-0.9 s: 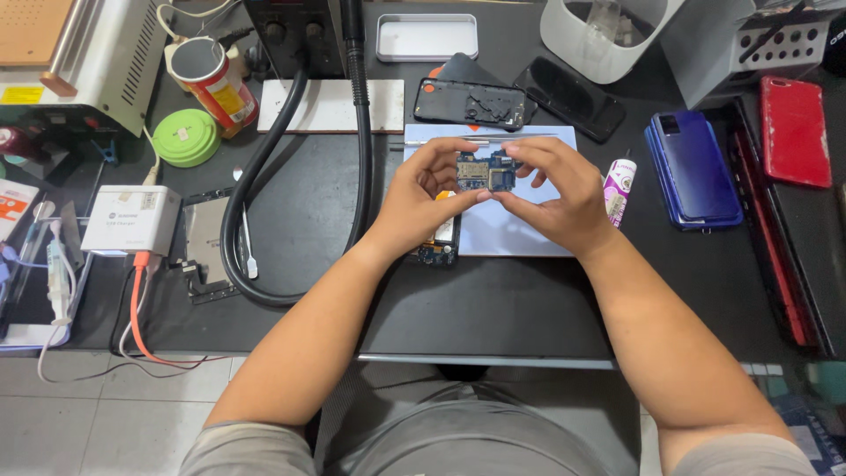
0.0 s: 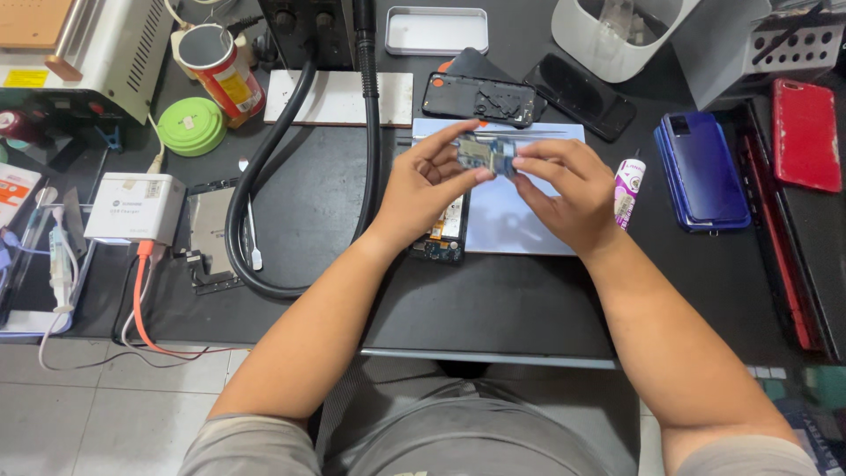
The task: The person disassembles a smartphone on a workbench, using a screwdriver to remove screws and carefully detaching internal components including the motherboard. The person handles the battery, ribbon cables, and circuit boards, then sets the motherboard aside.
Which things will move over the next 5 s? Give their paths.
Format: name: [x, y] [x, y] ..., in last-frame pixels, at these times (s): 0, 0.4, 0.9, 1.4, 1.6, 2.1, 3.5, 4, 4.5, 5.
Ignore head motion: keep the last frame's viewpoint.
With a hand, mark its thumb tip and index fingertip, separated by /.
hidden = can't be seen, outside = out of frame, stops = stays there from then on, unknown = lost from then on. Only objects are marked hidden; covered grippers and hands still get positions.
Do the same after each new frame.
blue phone motherboard: [486, 155] [454, 135] [496, 203] [494, 186] [513, 158] [515, 183] hidden [506, 186] stops
opened smartphone with orange ribbon cables: [444, 227] [444, 227] [444, 227] [444, 227] [444, 227] [453, 189] [455, 148] [454, 163] stops
left hand: [483, 179]/[479, 123] [449, 139]/[446, 133] [493, 208]/[491, 192] [482, 182]/[473, 151] [457, 148]/[440, 130] [471, 235]/[420, 153] [464, 171]/[437, 128] [463, 167]/[443, 137] stops
right hand: [513, 176]/[521, 158] [515, 170]/[531, 136] [517, 184]/[519, 157] [513, 183]/[505, 168] [535, 161]/[532, 142] [535, 174]/[530, 162] [477, 216]/[478, 201] [484, 223]/[473, 211] stops

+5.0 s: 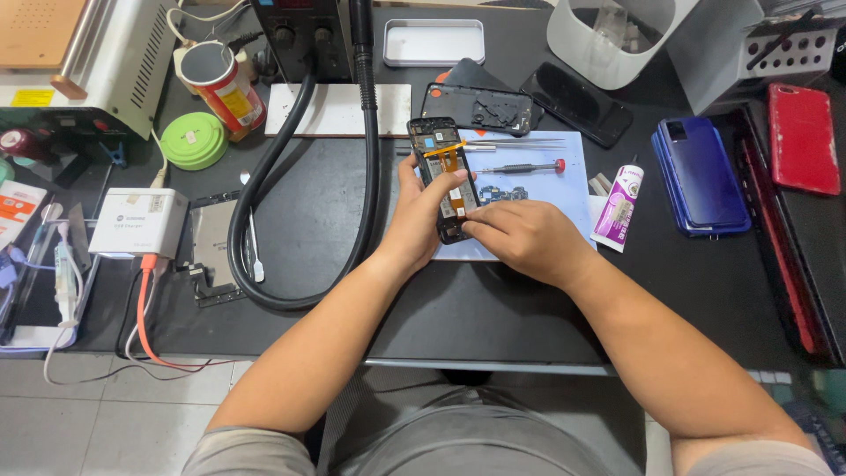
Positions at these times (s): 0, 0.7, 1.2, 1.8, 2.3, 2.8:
right hand: [483, 234]/[470, 226] [475, 225]/[469, 214] [477, 221]/[476, 210] [487, 241]/[469, 231] [487, 235]/[479, 227] [477, 248]/[487, 221]

